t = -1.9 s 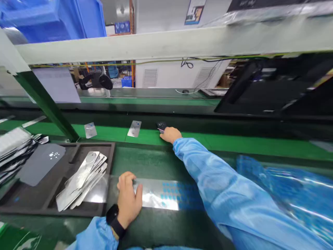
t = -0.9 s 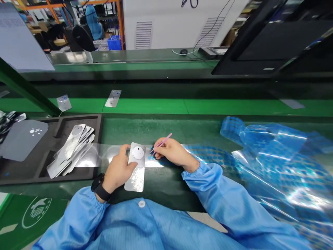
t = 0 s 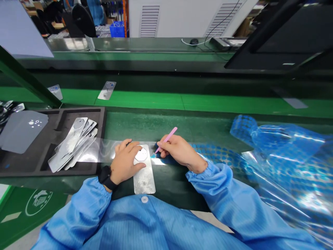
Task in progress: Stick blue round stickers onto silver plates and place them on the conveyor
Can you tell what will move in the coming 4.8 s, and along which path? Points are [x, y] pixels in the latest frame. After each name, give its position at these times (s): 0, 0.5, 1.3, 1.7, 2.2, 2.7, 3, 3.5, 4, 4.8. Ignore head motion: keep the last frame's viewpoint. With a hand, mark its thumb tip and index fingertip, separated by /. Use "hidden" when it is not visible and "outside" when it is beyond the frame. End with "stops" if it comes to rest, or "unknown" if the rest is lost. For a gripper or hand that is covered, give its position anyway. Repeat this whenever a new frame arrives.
pink tweezers: [166, 140] [152, 136] [152, 137] [153, 137] [156, 142] [156, 148] [156, 147] [156, 134] [155, 85] [173, 135]
silver plate: [143, 169] [141, 169] [141, 168] [142, 167] [143, 168] [142, 167] [143, 167] [143, 169] [140, 113] [132, 81]
silver plate: [72, 136] [72, 136] [72, 136] [72, 136] [72, 136] [72, 136] [72, 136] [72, 136] [72, 136] [113, 152]
left hand: [143, 165]/[142, 150] [143, 166]/[144, 149] [144, 166]/[145, 153] [143, 166]/[145, 157] [143, 165]/[144, 157] [143, 164]/[144, 157] [143, 165]/[144, 157] [143, 168]/[139, 154] [101, 144]/[98, 139] unknown
right hand: [153, 143]/[158, 147] [144, 141]/[147, 146] [144, 142]/[147, 145] [144, 143]/[147, 146] [146, 147]/[147, 151] [147, 150]/[146, 153] [146, 149]/[146, 153] [153, 139]/[149, 144] [147, 100]/[149, 100] [162, 137]/[163, 142]

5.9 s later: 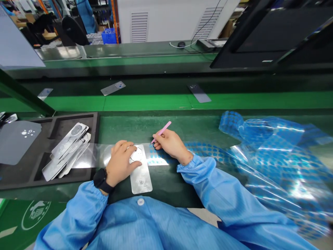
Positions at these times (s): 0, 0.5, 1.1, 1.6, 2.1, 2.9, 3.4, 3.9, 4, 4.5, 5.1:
pink tweezers: [162, 131] [163, 133] [152, 139] [152, 138] [151, 138] [153, 142] [153, 152] [154, 153] [154, 153] [154, 149] [153, 150]
left hand: [139, 163]/[137, 152] [141, 166]/[139, 154] [142, 167]/[138, 158] [142, 167]/[137, 159] [141, 166]/[138, 158] [139, 164]/[142, 158] [140, 164]/[142, 158] [140, 164]/[141, 157] [140, 163]/[140, 156] [139, 163]/[137, 157] [139, 163]/[137, 158]
right hand: [152, 136]/[154, 139] [150, 136]/[153, 141] [143, 143]/[145, 148] [142, 143]/[145, 146] [141, 143]/[144, 147] [143, 147]/[144, 151] [144, 152]/[142, 156] stops

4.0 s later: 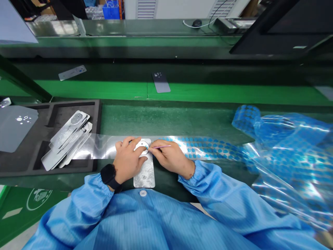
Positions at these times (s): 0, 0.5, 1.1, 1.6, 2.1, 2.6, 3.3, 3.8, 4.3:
pink tweezers: [160, 147] [160, 142] [159, 143] [157, 129] [129, 69] [129, 90] [135, 71] [171, 131] [171, 132]
silver plate: [144, 164] [143, 164] [143, 164] [141, 164] [110, 95] [90, 80] stops
silver plate: [161, 82] [161, 82] [161, 82] [161, 82] [140, 81] [126, 80] [125, 75] [143, 158] [143, 166]
left hand: [144, 156]/[144, 149] [143, 156]/[141, 150] [143, 156]/[141, 151] [142, 156]/[141, 148] [127, 143]/[125, 139] [122, 140]/[123, 138] [118, 123]/[111, 121] [138, 148]/[138, 131] [140, 157]/[143, 141]
right hand: [149, 148]/[146, 152] [149, 143]/[149, 150] [148, 145]/[147, 150] [154, 135]/[151, 140] [126, 84]/[129, 82] [132, 93]/[133, 91] [138, 89]/[136, 90] [165, 134]/[162, 139] [161, 137]/[162, 141]

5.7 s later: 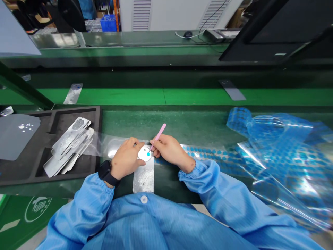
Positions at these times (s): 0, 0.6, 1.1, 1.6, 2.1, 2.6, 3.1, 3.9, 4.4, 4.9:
pink tweezers: [158, 137] [158, 138] [157, 139] [161, 148] [161, 154] [162, 150] [161, 153] [162, 165] [168, 151] [141, 122]
silver plate: [144, 169] [144, 168] [146, 168] [145, 168] [145, 167] [145, 167] [145, 169] [143, 170] [143, 172] [139, 155]
left hand: [142, 163]/[145, 145] [142, 162]/[144, 148] [141, 162]/[148, 156] [142, 162]/[148, 157] [141, 161]/[148, 156] [141, 162]/[145, 155] [142, 162]/[141, 155] [142, 162]/[140, 157] [141, 161]/[140, 156] [136, 152]/[132, 149]
right hand: [150, 141]/[152, 147] [150, 142]/[152, 148] [150, 143]/[151, 147] [151, 150]/[149, 155] [152, 154]/[150, 158] [152, 151]/[150, 155] [150, 153]/[148, 157] [152, 162]/[150, 164] [157, 150]/[155, 155] [140, 132]/[139, 131]

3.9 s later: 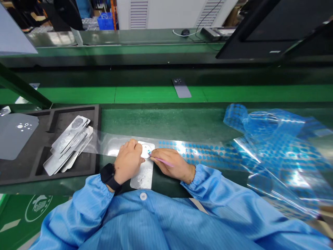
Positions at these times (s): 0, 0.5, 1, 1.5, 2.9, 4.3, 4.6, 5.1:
pink tweezers: [162, 161] [167, 148] [140, 120] [158, 84] [168, 135] [162, 139] stops
silver plate: [143, 165] [142, 169] [137, 153] [102, 78] stops
silver plate: [182, 87] [182, 87] [182, 87] [160, 79] [143, 169] [147, 168] stops
left hand: [142, 159]/[140, 154] [141, 159]/[140, 154] [135, 149]/[132, 147] [128, 147]/[130, 147] [140, 154]/[145, 147] [143, 156]/[146, 147] stops
right hand: [152, 158]/[150, 160] [157, 147]/[155, 152] [139, 130]/[139, 129] [158, 90]/[162, 91] [157, 139]/[159, 141] [155, 145]/[156, 147] stops

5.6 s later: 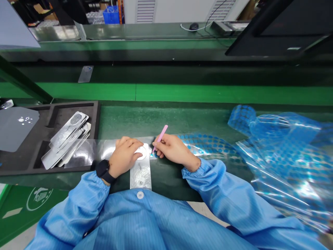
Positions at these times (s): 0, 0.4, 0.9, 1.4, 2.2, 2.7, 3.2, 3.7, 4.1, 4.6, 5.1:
pink tweezers: [160, 138] [163, 137] [157, 136] [157, 136] [157, 136] [159, 140] [158, 148] [158, 151] [154, 136] [147, 71] [172, 123]
silver plate: [140, 167] [141, 167] [141, 167] [141, 168] [141, 167] [142, 167] [142, 167] [142, 167] [141, 168] [136, 104] [129, 89]
left hand: [141, 154]/[143, 146] [142, 157]/[141, 145] [143, 162]/[142, 148] [143, 162]/[141, 149] [142, 161]/[142, 152] [140, 160]/[144, 157] [141, 160]/[144, 156] [141, 160]/[144, 157] [141, 160]/[139, 149] [80, 132]/[76, 126] unknown
right hand: [152, 144]/[154, 147] [152, 141]/[157, 146] [147, 140]/[149, 145] [148, 140]/[149, 146] [148, 141]/[149, 146] [147, 143]/[149, 147] [148, 150]/[147, 154] [147, 151]/[144, 155] [154, 142]/[150, 146] [139, 91]/[141, 89] [163, 122]/[161, 129]

